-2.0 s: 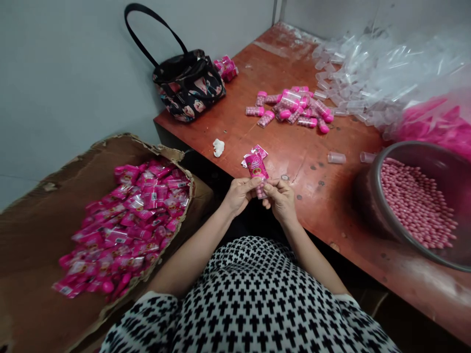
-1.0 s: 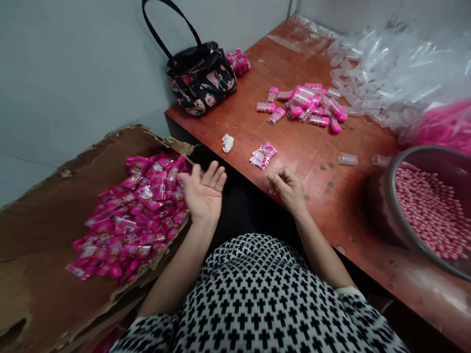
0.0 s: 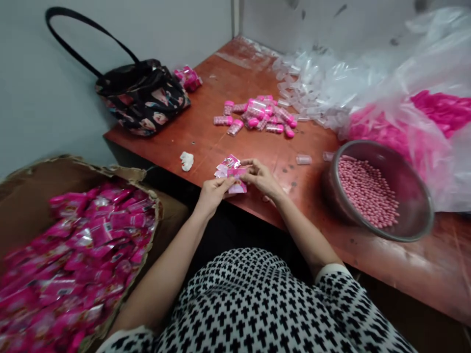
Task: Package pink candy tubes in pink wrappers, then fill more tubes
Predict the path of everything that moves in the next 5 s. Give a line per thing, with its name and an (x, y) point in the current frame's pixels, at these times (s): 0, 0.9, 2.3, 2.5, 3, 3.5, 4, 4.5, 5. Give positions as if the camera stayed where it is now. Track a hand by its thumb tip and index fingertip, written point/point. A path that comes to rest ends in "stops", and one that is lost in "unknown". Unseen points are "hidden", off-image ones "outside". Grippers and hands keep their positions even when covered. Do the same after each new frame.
pink printed wrapper: (237, 179) (231, 178) (217, 178) (215, 179) (222, 177) (231, 174) (230, 175) (225, 179) hidden
pink-capped candy tube: hidden hidden (292, 126) (245, 187) (238, 193) (241, 191) (239, 191) (230, 187) hidden

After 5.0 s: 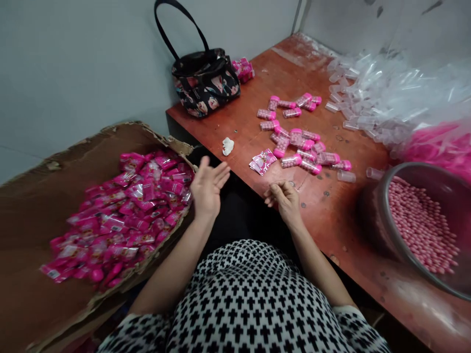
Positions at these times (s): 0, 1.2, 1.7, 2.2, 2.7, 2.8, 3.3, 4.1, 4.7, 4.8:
pink printed wrapper: hidden (266, 164) (266, 165) (268, 167) (266, 180) (266, 181) (267, 176) (262, 173) (273, 171) (275, 170)
pink-capped candy tube: (311, 167) (311, 167) (311, 167) (311, 167) (311, 162) (312, 163) (315, 178) (274, 194) (278, 190) (280, 189)
left hand: (210, 164)/(213, 156) (265, 165)/(267, 161) (264, 166)/(266, 161) (267, 163)/(266, 163) (270, 180)/(265, 184) (268, 178)/(264, 183) (267, 176)/(265, 178) (261, 169)/(264, 175) (281, 177)/(276, 180) (281, 177)/(277, 183)
right hand: (274, 185)/(273, 188) (274, 175)/(274, 181) (275, 163)/(276, 161) (274, 162)/(279, 156) (306, 166)/(304, 163) (312, 169)/(305, 165) (319, 174)/(328, 178) (276, 195)/(279, 196) (277, 194)/(281, 193) (278, 194)/(281, 193)

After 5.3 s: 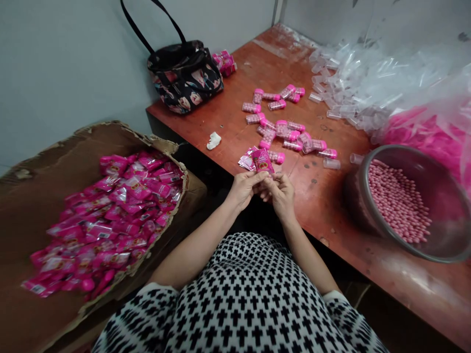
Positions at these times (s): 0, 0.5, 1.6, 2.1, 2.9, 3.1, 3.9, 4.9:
pink printed wrapper: (263, 163) (224, 163) hidden hidden hidden hidden hidden hidden
pink-capped candy tube: (265, 172) (226, 164) hidden hidden hidden hidden hidden hidden
pink printed wrapper: hidden hidden (255, 173) (243, 178) (242, 166) (247, 166) (258, 162) hidden
pink-capped candy tube: (276, 157) (276, 157) (276, 157) (273, 160) (267, 184) (260, 186) (262, 180) hidden
left hand: (269, 172)/(268, 178) (233, 173)/(239, 176) unknown
right hand: (266, 180)/(270, 180) (256, 179)/(259, 179) (256, 171)/(262, 162) (277, 164)/(267, 161) (274, 180)/(270, 187) (264, 186)/(261, 189) (267, 183)/(262, 185) (261, 177)/(262, 181)

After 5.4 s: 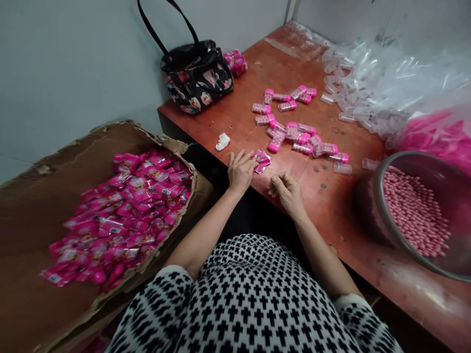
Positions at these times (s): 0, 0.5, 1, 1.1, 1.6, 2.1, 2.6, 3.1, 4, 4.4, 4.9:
pink printed wrapper: (260, 161) (263, 173) (250, 173) (247, 172) (250, 165) (263, 165) (262, 163) (255, 163) (248, 173) hidden hidden
pink-capped candy tube: (276, 142) (276, 142) (273, 142) (272, 140) (265, 184) (268, 183) (268, 183) (262, 181) (252, 178) hidden hidden
right hand: (272, 176)/(273, 181) (266, 169)/(271, 160) (279, 140)/(269, 135) (278, 142)/(271, 137) (265, 184)/(264, 188) (268, 185)/(264, 186) (268, 182)/(265, 185) (267, 186)/(265, 180) (254, 189)/(262, 183) (267, 179)/(269, 181) (272, 166)/(277, 161)

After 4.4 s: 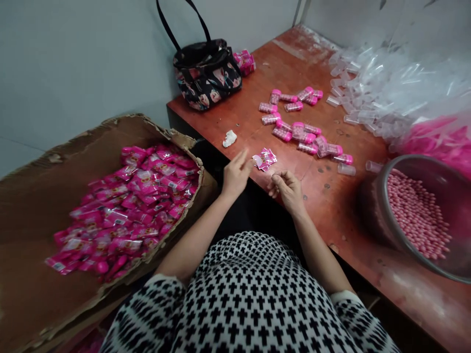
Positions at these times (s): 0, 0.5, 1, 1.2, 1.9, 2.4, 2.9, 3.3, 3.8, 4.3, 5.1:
pink printed wrapper: hidden (271, 158) (271, 168) (254, 165) (260, 163) (265, 168) (263, 169) (266, 167) (274, 167) (273, 165) (272, 172)
pink-capped candy tube: (334, 149) (334, 149) (334, 149) (334, 149) (323, 154) (309, 179) (288, 187) (277, 187) (278, 186) (278, 188) (274, 180)
left hand: (251, 159)/(248, 151) (267, 163)/(270, 159) (268, 168)/(265, 172) (260, 170)/(256, 171) (262, 165)/(260, 170) (268, 171)/(264, 174) (266, 168)/(263, 172) (271, 170)/(269, 173) (280, 173)/(277, 179) (282, 175)/(279, 181) (279, 181)/(277, 187)
right hand: (274, 176)/(275, 178) (279, 164)/(283, 159) (270, 161)/(277, 152) (263, 155)/(269, 147) (328, 157)/(319, 150) (318, 175)/(320, 175) (290, 189)/(293, 187) (280, 189)/(283, 188) stops

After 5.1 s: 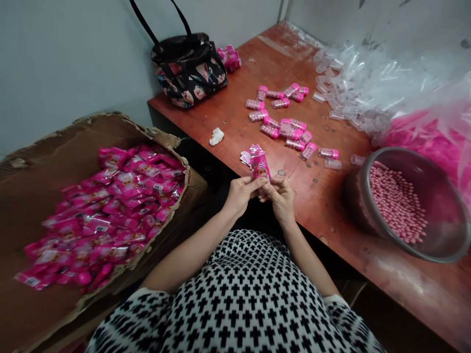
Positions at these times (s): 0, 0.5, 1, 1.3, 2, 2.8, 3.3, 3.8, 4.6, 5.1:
pink printed wrapper: (260, 169) (221, 161) hidden hidden hidden hidden hidden hidden hidden hidden
pink-capped candy tube: (262, 176) (223, 162) hidden hidden hidden hidden hidden hidden hidden hidden
pink printed wrapper: hidden hidden hidden hidden (264, 162) (257, 173) (253, 169) (257, 168) (263, 162) (263, 160)
pink-capped candy tube: (329, 153) (329, 153) (329, 153) (329, 153) (329, 153) (327, 147) (288, 173) (267, 185) stops
left hand: (266, 177)/(265, 183) (227, 172)/(234, 173) (223, 139)/(221, 134) (228, 143)/(223, 134) (264, 168)/(263, 157) (260, 168)/(253, 174) (253, 163)/(251, 167) (258, 164)/(258, 170) (271, 170)/(268, 177) (268, 170)/(266, 180)
right hand: (266, 185)/(270, 182) (260, 182)/(264, 180) (262, 183)/(263, 185) (270, 182)/(270, 185) (271, 159)/(275, 153) (320, 148)/(333, 147) (292, 171)/(291, 167) (268, 185)/(269, 182) stops

